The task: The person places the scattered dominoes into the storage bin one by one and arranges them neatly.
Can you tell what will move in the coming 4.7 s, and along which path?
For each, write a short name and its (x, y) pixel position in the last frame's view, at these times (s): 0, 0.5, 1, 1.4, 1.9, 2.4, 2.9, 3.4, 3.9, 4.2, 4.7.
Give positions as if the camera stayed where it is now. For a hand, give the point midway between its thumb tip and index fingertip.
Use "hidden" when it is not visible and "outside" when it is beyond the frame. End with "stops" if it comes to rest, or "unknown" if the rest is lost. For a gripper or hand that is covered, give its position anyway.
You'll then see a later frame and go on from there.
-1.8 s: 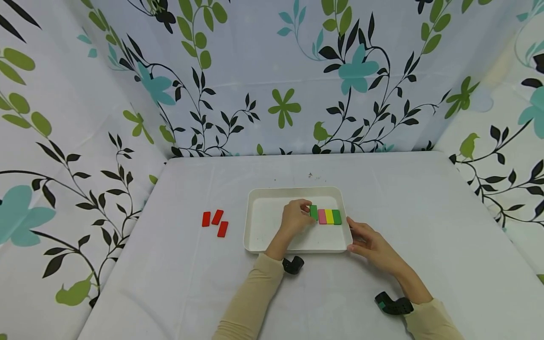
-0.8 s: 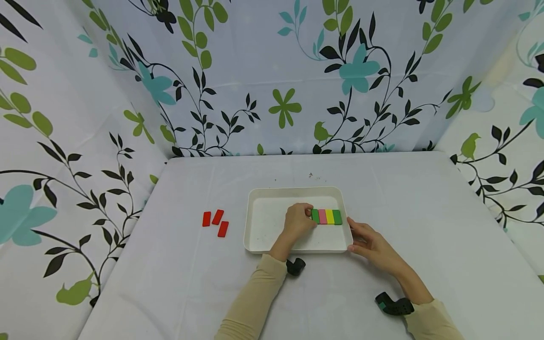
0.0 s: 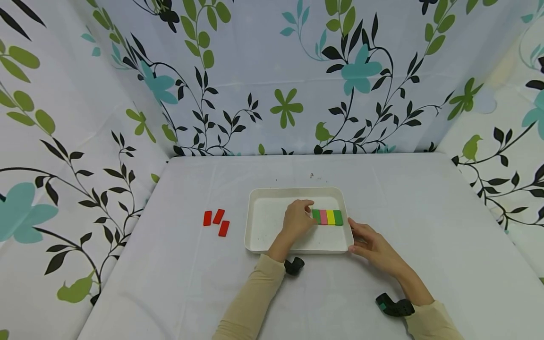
left hand: (310, 212) (289, 193) (236, 182) (207, 191) (200, 204) (202, 213) (203, 217) (203, 218) (203, 219) (203, 218) (199, 215)

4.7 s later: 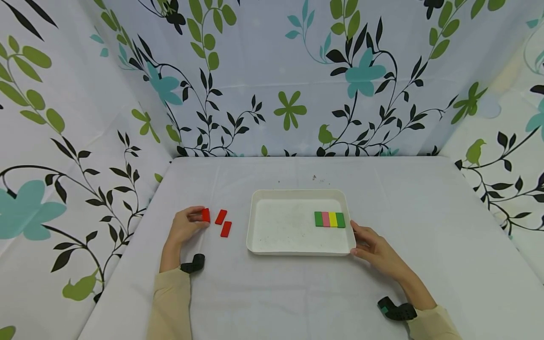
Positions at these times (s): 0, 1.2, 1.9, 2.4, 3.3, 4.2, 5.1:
red domino: (206, 215) (220, 197) (264, 193) (293, 202) (311, 215) stops
left hand: (202, 215) (216, 197) (260, 192) (290, 201) (307, 215) (307, 218) (302, 204)

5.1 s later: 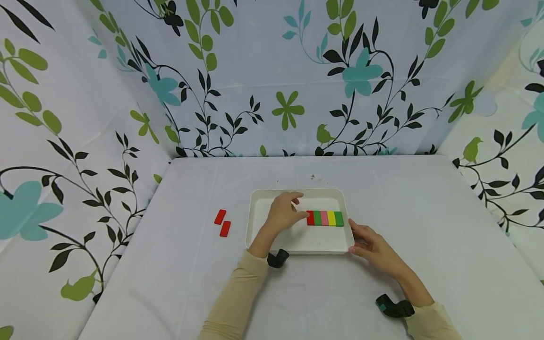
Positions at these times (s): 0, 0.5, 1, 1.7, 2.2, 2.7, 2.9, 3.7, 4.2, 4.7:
red domino: (220, 217) (220, 217) (220, 217) (220, 217) (220, 217) (220, 217) (220, 217) (218, 215) (212, 209) (211, 201)
left hand: (301, 204) (271, 192) (236, 190) (210, 206) (214, 214) (217, 216) (217, 216) (215, 215) (208, 210) (208, 202)

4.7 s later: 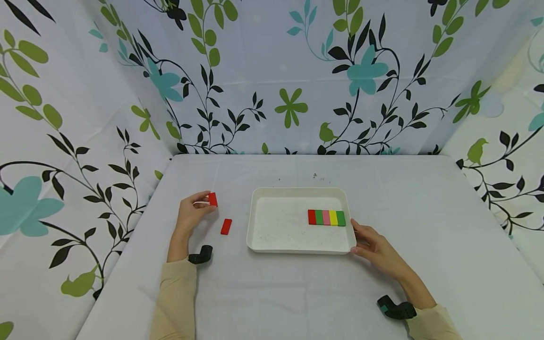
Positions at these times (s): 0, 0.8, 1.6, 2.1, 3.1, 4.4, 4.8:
red domino: (212, 199) (230, 192) (276, 191) (298, 203) (305, 215) stops
left hand: (209, 199) (227, 191) (272, 192) (294, 202) (301, 214) (300, 212) (293, 197)

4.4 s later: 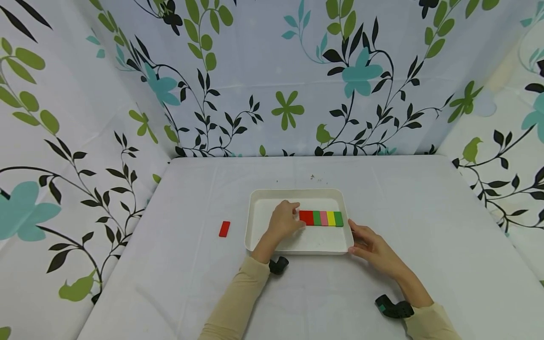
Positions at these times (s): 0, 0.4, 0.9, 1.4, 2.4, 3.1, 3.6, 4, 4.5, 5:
red domino: (224, 229) (224, 229) (224, 229) (224, 229) (224, 229) (224, 229) (225, 228) (221, 222) (220, 210) (245, 196)
left hand: (297, 213) (290, 198) (242, 194) (215, 211) (218, 226) (220, 228) (221, 228) (218, 223) (217, 211) (242, 196)

